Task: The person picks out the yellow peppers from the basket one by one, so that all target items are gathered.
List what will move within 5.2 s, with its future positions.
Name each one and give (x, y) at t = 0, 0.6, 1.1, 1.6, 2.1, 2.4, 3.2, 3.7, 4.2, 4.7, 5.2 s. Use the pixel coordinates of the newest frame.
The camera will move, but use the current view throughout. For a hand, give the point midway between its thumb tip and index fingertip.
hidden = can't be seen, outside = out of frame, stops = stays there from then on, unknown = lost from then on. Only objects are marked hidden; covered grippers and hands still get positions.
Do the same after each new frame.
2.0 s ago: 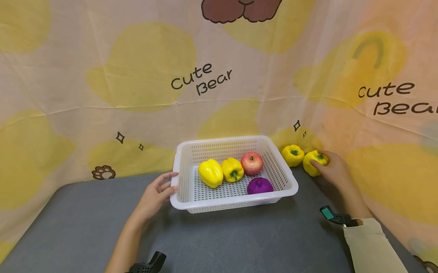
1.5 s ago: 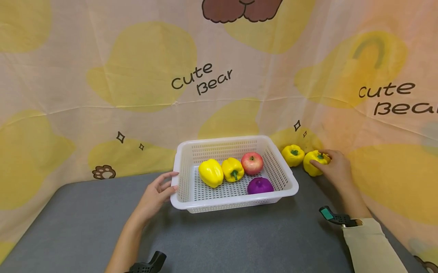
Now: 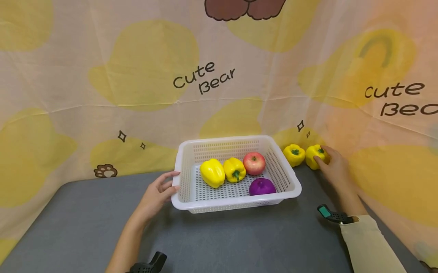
right hand: (317, 151) (314, 146) (316, 142) (312, 131) (288, 124) (264, 121) (224, 134) (210, 151) (205, 162) (203, 165) (202, 171)

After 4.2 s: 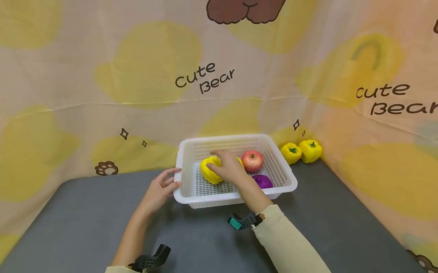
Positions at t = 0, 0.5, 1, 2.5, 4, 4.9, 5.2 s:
yellow bell pepper: (211, 171) (211, 171) (212, 173) (209, 167) (210, 159) (248, 154) (268, 150)
right hand: (206, 159) (203, 163) (202, 168) (205, 163) (205, 159) (244, 155) (267, 151)

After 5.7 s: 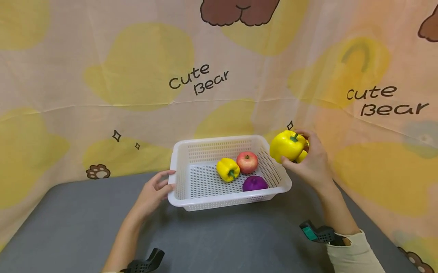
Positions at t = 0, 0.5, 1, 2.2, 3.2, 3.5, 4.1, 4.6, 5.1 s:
yellow bell pepper: (287, 147) (300, 146) (299, 149) (294, 162) stops
right hand: (288, 145) (295, 142) (295, 146) (290, 161) (288, 165) (289, 163) stops

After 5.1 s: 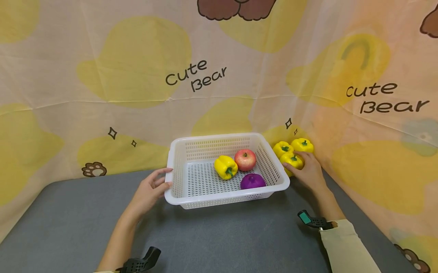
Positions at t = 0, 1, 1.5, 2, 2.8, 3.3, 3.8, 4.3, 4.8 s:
right hand: (288, 158) (290, 147) (289, 143) (278, 139) (244, 131) (232, 138) (220, 151) (217, 156) (216, 164)

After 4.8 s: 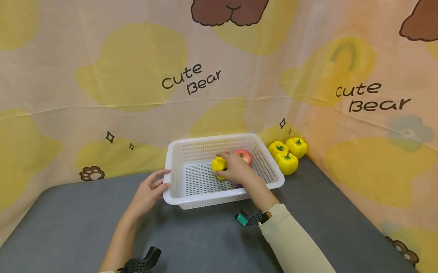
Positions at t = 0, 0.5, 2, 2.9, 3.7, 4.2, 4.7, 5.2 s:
yellow bell pepper: (220, 168) (218, 170) (214, 173) (214, 173) (217, 160) (231, 154) (258, 150) (276, 143)
right hand: (213, 164) (211, 169) (207, 167) (206, 171) (211, 155) (225, 150) (253, 145) (272, 138)

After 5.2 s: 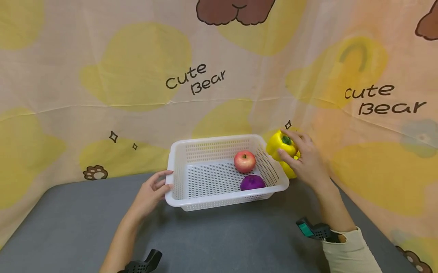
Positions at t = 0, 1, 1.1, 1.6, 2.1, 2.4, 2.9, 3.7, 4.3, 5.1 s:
yellow bell pepper: (281, 146) (302, 141) (304, 141) (308, 143) (310, 145) (310, 146) (310, 150) (311, 152) (312, 155) (309, 160)
right hand: (278, 141) (301, 133) (302, 133) (307, 134) (308, 137) (308, 138) (308, 142) (308, 144) (310, 146) (306, 154)

